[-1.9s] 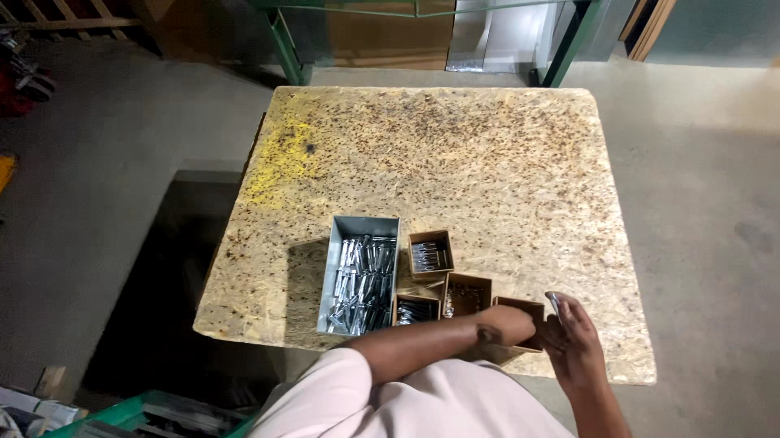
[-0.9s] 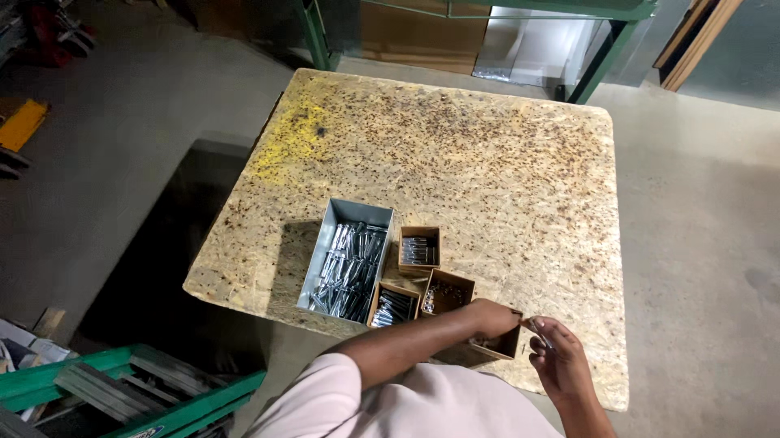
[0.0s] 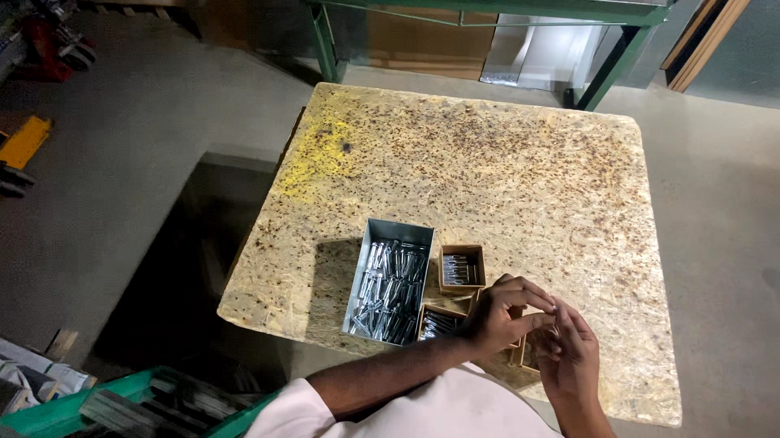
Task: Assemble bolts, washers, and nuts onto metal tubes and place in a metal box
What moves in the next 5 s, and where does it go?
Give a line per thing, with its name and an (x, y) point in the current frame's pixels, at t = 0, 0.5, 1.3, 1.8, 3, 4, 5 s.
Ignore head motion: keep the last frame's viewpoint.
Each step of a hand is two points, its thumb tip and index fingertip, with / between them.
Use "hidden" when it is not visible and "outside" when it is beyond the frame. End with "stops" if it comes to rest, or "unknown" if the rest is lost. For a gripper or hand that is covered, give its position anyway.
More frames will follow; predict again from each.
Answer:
metal tube with bolt: (556, 322) (566, 341) (578, 336) (577, 334) (529, 320) (529, 303) (529, 304)
small hex nut: hidden hidden hidden hidden (526, 318) (525, 294) (527, 295)
left hand: (550, 318)/(552, 308) (501, 329)/(502, 332) (490, 325)/(496, 324) (489, 324)/(495, 325) (528, 333)/(521, 312) (525, 304)/(524, 285) (522, 297)/(532, 280)
right hand: (561, 311)/(552, 302) (569, 327)/(567, 318) (583, 324)/(581, 317) (582, 324)/(579, 317) (535, 322)/(527, 312) (535, 295)/(540, 313) (535, 293)/(531, 298)

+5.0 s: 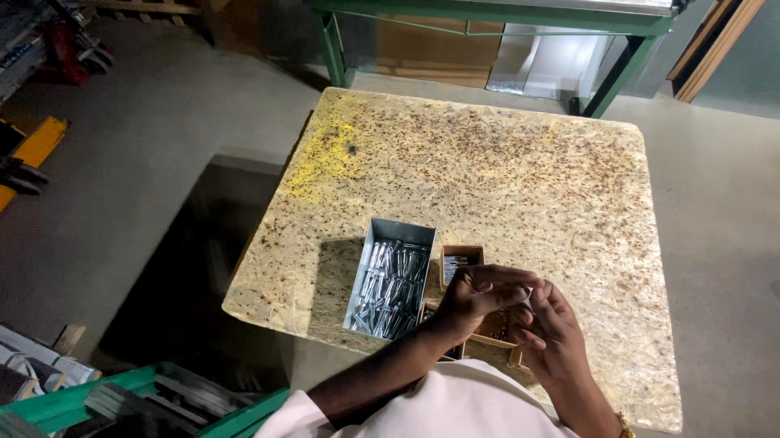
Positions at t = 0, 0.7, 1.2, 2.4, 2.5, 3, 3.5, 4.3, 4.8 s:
left hand: (523, 293)/(532, 277) (525, 298)/(524, 288) (526, 297)/(526, 284) (524, 309)/(526, 291) (529, 315)/(525, 295) (531, 306)/(531, 292) (540, 308)/(526, 296) (535, 309)/(529, 293) (531, 309)/(528, 295)
right hand: (537, 292)/(533, 297) (539, 297)/(549, 309) (539, 294)/(550, 311) (542, 296)/(550, 311) (540, 297)/(548, 312) (541, 300)/(542, 306) (548, 306)/(559, 320) (548, 305)/(544, 298) (535, 305)/(526, 301)

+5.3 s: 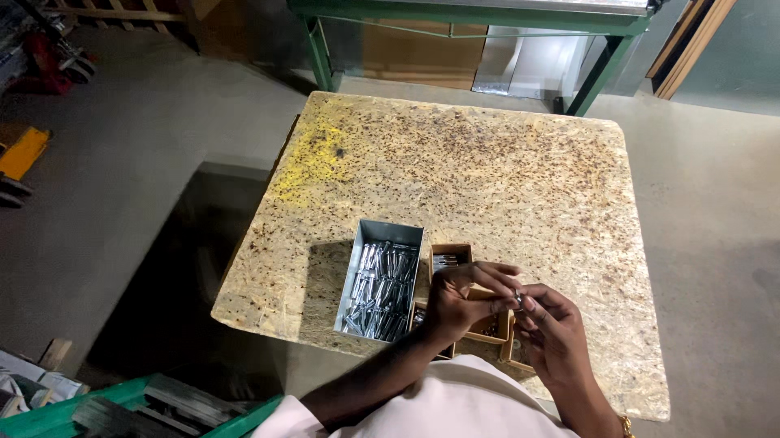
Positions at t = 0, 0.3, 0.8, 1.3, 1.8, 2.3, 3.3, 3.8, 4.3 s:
metal tube with bolt: (520, 302) (521, 299) (521, 301) (521, 304) (522, 306) (522, 309) (516, 299) (535, 295) hidden
small hex nut: (518, 297) (518, 295) (518, 296) (517, 298) (519, 300) (522, 302) (515, 295) (531, 283) hidden
left hand: (514, 305)/(507, 296) (518, 308)/(508, 302) (513, 299)/(496, 273) (510, 308)/(504, 288) (514, 315)/(520, 303) (517, 308)/(516, 297) (509, 296)/(495, 275) (525, 330)/(526, 282) (559, 300)/(543, 274)
right hand: (525, 302)/(519, 297) (527, 298)/(524, 303) (527, 297)/(534, 310) (527, 299)/(533, 310) (524, 304)/(532, 318) (531, 302)/(538, 320) (527, 294)/(531, 311) (539, 288)/(531, 279) (547, 319)/(562, 299)

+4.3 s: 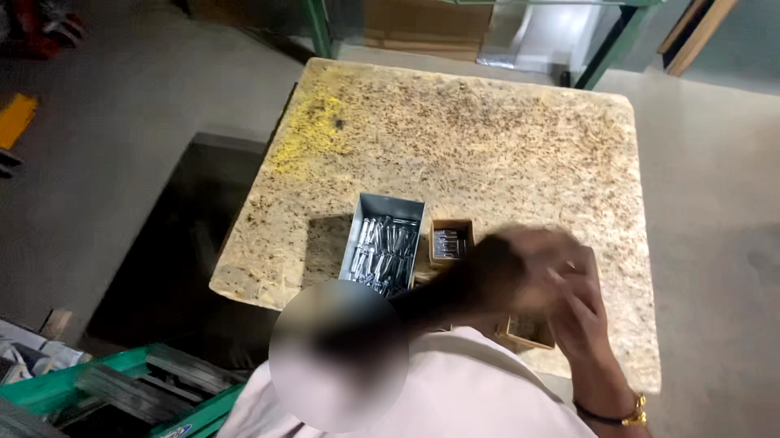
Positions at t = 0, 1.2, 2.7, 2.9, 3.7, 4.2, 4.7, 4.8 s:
shiny metal tube: hidden hidden hidden hidden hidden (461, 253) (501, 248) (506, 243)
left hand: (560, 277)/(545, 251) (453, 260)/(450, 269) unknown
right hand: (545, 296)/(561, 276) (459, 286)/(458, 273) (397, 240)/(404, 221) (445, 243)/(442, 234) (445, 241)/(440, 239) (465, 260)/(461, 243) (501, 248)/(510, 231) (508, 241)/(518, 225)

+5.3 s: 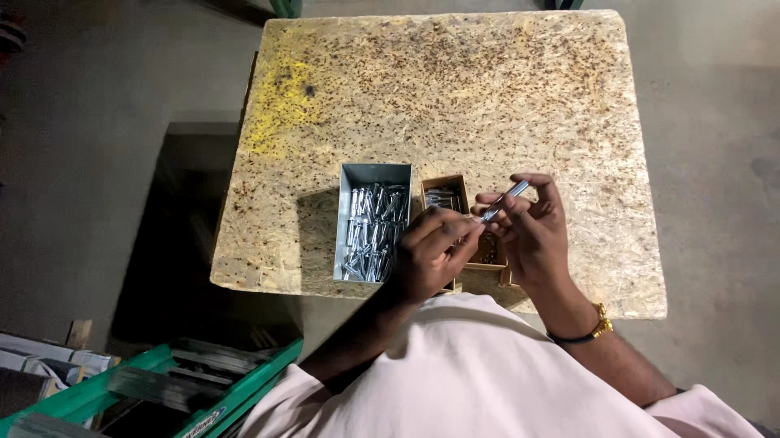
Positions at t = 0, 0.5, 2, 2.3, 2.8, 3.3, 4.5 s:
shiny metal tube: (506, 200) (506, 198) (570, 257) (579, 257) (583, 265) (587, 266) (557, 261)
left hand: (480, 227)/(479, 228) (511, 234)/(500, 208) (524, 245)/(514, 252) (522, 266)/(520, 269) (520, 274)/(521, 266) (527, 260)/(525, 266) (529, 246)/(556, 224)
right hand: (508, 197)/(520, 179) (513, 197)/(509, 209) (567, 249)/(562, 256) (576, 249)/(569, 256) (581, 249)/(571, 260) (582, 252)/(569, 260) (557, 247)/(543, 232)

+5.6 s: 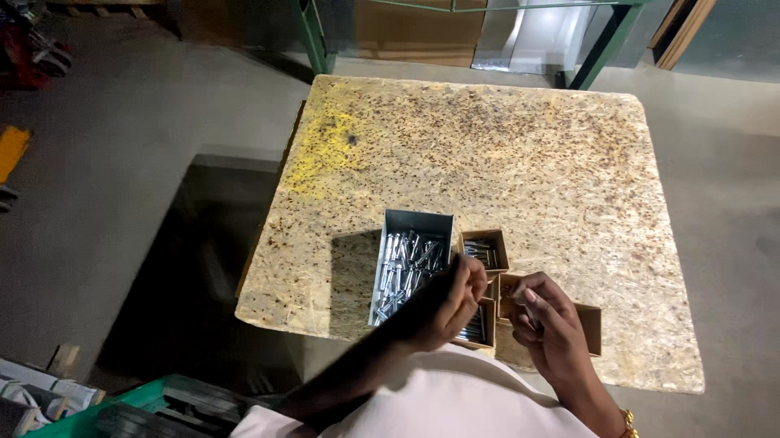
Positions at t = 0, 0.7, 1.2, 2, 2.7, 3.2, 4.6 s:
shiny metal tube: (531, 315) (550, 327) (564, 335) (566, 300) (561, 307) (554, 311) (531, 287)
small hex nut: hidden hidden (559, 316) (570, 285) (551, 292) (555, 294) (513, 286)
left hand: (473, 295)/(480, 290) (549, 337)/(545, 315) (565, 327)/(553, 313) (576, 288)/(561, 258) (563, 284)/(554, 261) (561, 300)/(539, 300) (514, 290)/(515, 290)
right hand: (525, 293)/(520, 299) (541, 318)/(539, 321) (561, 314)/(554, 314) (567, 292)/(573, 281) (567, 300)/(566, 287) (557, 303)/(556, 287) (548, 285)/(534, 297)

